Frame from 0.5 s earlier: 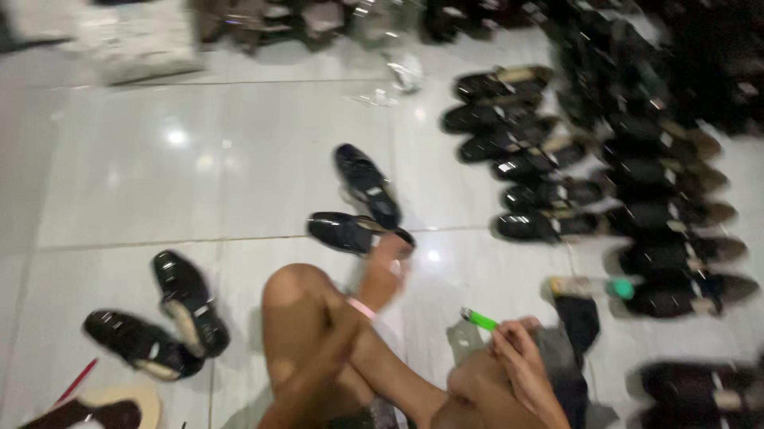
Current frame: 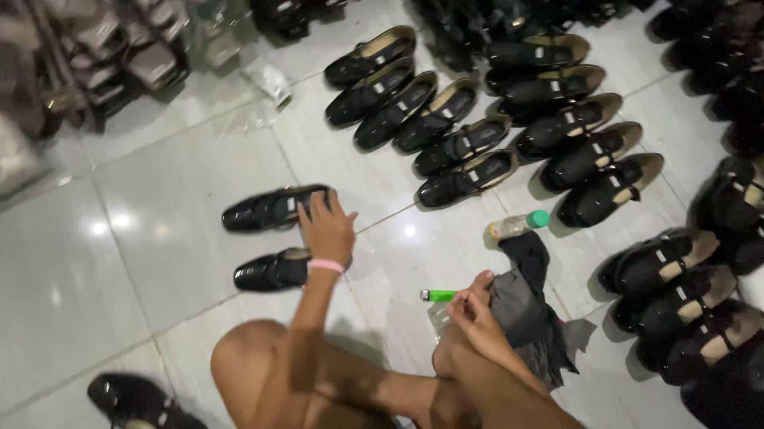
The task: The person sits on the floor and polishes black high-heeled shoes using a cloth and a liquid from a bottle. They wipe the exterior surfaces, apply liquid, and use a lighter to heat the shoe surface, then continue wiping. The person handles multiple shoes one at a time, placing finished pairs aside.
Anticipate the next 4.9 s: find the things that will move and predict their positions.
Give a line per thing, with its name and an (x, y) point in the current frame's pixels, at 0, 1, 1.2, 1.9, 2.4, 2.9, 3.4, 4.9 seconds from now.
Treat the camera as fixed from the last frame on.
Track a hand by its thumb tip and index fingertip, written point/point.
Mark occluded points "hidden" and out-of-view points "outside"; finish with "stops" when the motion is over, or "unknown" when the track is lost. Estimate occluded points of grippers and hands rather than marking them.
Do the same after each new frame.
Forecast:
black patent strap shoe: (468, 179) (428, 293) (430, 323) (431, 332) (433, 304) (408, 293) (404, 299) (483, 180)
left hand: (354, 212)/(337, 194) (349, 296)/(343, 293) (357, 341)/(329, 331) (350, 339)/(329, 332) (367, 330)/(339, 300) (325, 316)/(358, 323) (319, 316)/(353, 333) (380, 271)/(372, 252)
right hand: (449, 308)/(451, 306) (549, 302)/(543, 244) (546, 340)/(533, 264) (514, 365)/(544, 278) (506, 321)/(530, 256) (465, 282)/(487, 241) (461, 285)/(484, 243) (475, 286)/(467, 284)

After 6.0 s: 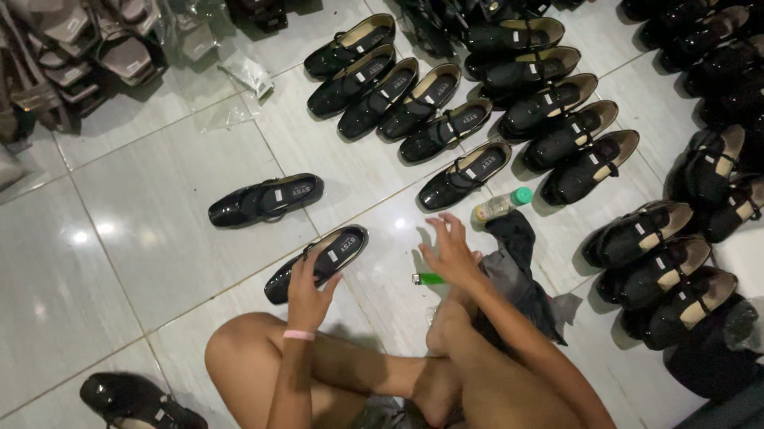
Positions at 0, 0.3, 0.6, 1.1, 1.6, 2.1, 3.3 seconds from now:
black patent strap shoe: (464, 176) (465, 176) (443, 198) (437, 199) (458, 172) hidden hidden
black patent strap shoe: (318, 262) (322, 263) (343, 244) (351, 239) (382, 227) (466, 169) (465, 175)
green lighter: (429, 279) (429, 279) (429, 279) (432, 274) (435, 269) stops
left hand: (340, 275)/(318, 248) (334, 289)/(296, 242) (347, 274)/(304, 240) (361, 270)/(315, 244) (393, 258)/(350, 233) (463, 208)/(429, 174) (361, 234)/(349, 222)
right hand: (423, 246)/(431, 217) (429, 203)/(456, 166) (419, 223)/(430, 191) (419, 254)/(400, 240) (428, 258)/(430, 236) (447, 260)/(446, 251) (453, 263)/(451, 261)

